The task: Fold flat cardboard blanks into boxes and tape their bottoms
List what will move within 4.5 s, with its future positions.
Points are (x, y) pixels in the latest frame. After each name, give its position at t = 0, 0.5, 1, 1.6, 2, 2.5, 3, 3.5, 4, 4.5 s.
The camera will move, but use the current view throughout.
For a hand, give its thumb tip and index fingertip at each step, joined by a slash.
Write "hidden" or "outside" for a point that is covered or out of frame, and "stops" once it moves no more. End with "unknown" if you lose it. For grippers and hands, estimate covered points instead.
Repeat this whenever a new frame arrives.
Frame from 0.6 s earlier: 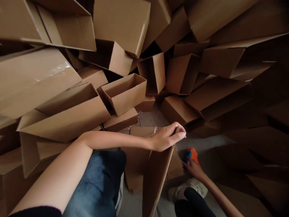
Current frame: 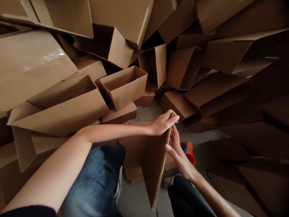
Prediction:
cardboard box blank: (155, 164) (160, 163) (163, 169) (165, 170) (164, 169) (162, 167) (163, 170) (167, 173) (155, 170) (148, 152)
left hand: (180, 116)/(176, 120) (180, 130)/(179, 122) (188, 138)/(191, 119) (193, 143)/(192, 122) (193, 142)/(191, 128) (190, 142)/(189, 128) (188, 149)/(188, 123) (191, 155)/(189, 126) (179, 155)/(172, 133) (172, 138)/(163, 122)
right hand: (165, 142)/(172, 122) (169, 141)/(171, 120) (176, 155)/(190, 125) (177, 161)/(187, 123) (174, 159)/(188, 122) (167, 156)/(187, 121) (166, 162)/(186, 121) (183, 154)/(180, 130) (172, 157)/(181, 138) (166, 139)/(170, 132)

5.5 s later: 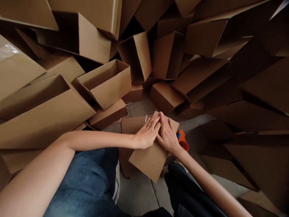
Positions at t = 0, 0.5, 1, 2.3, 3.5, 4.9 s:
cardboard box blank: (153, 151) (159, 144) (166, 138) (148, 141) (144, 144) (144, 144)

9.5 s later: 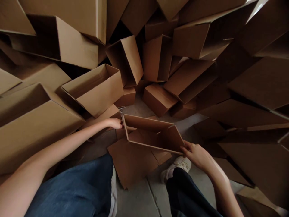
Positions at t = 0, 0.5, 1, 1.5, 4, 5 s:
cardboard box blank: (153, 135) (153, 139) (148, 150) (147, 148) (148, 147) (149, 149)
left hand: (123, 128)/(121, 128) (129, 133)/(122, 140) (127, 146)/(116, 148) (131, 134)/(122, 142) (135, 142)/(121, 145) (132, 164)/(132, 162)
right hand: (182, 147)/(180, 148) (179, 143)/(182, 154) (173, 154)/(177, 163) (167, 155)/(171, 163) (166, 147)/(171, 154) (165, 149)/(171, 159)

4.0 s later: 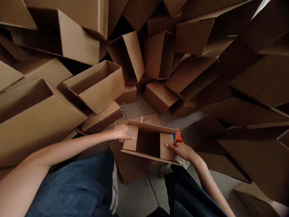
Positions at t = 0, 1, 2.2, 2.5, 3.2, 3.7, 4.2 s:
left hand: (137, 138)/(122, 140) (133, 159)/(133, 156) (148, 152)/(136, 147) (144, 149)/(137, 141) (144, 147)/(140, 141) stops
right hand: (166, 143)/(171, 150) (165, 145)/(171, 154) (154, 149)/(154, 147) (150, 145)/(153, 149) (148, 142)/(151, 147) stops

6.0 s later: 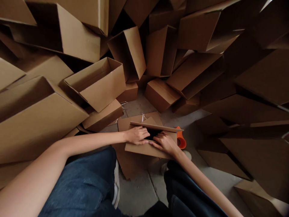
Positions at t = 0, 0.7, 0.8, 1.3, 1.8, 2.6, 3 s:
left hand: (148, 142)/(147, 136) (145, 161)/(157, 129) (144, 159)/(158, 129) (145, 158)/(157, 131) (146, 156)/(154, 132) (148, 157)/(152, 136) (149, 155)/(153, 134)
right hand: (150, 142)/(154, 143) (150, 144)/(152, 143) (150, 144)/(152, 143) (152, 145)/(152, 141) (153, 145)/(154, 131) (155, 133)/(155, 123) (153, 133)/(154, 124)

